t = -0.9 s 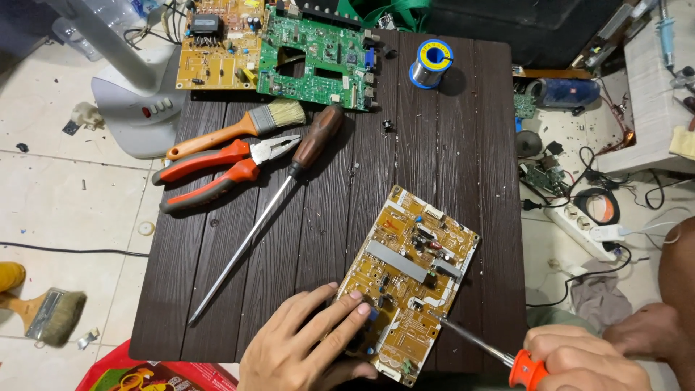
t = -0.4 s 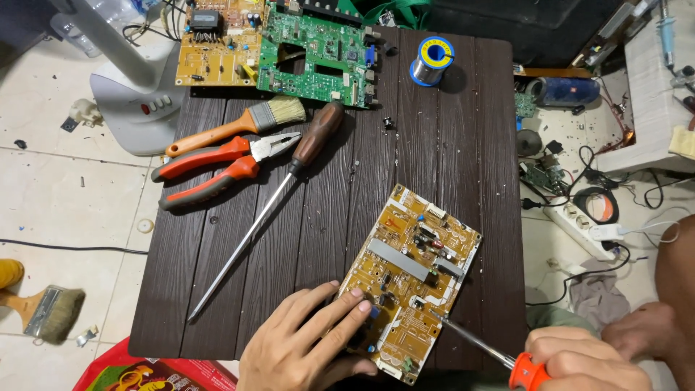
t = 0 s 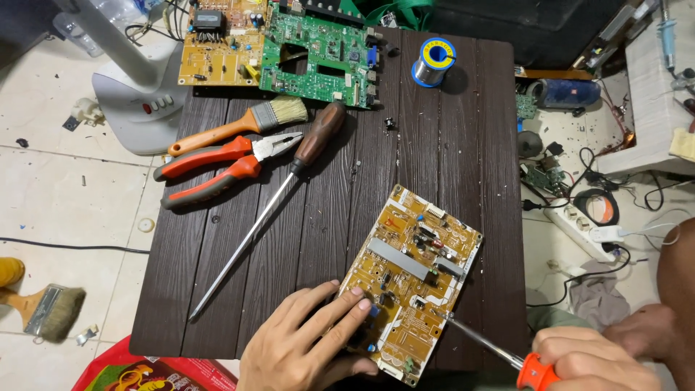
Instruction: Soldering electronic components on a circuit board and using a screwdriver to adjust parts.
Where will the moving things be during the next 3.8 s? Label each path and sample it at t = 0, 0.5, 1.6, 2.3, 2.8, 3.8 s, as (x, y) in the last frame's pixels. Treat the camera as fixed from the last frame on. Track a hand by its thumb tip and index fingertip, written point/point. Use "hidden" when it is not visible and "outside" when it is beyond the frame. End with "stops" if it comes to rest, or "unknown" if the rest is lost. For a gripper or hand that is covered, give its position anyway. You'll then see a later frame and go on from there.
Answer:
soldering iron with orange handle: (532, 371) (513, 367) (491, 348) (486, 352) (484, 353) (493, 352)
right hand: outside (535, 384)/(538, 385) (515, 361)/(510, 377) (498, 352)/(511, 385) (485, 366)/(511, 385) (494, 369)/(511, 386)

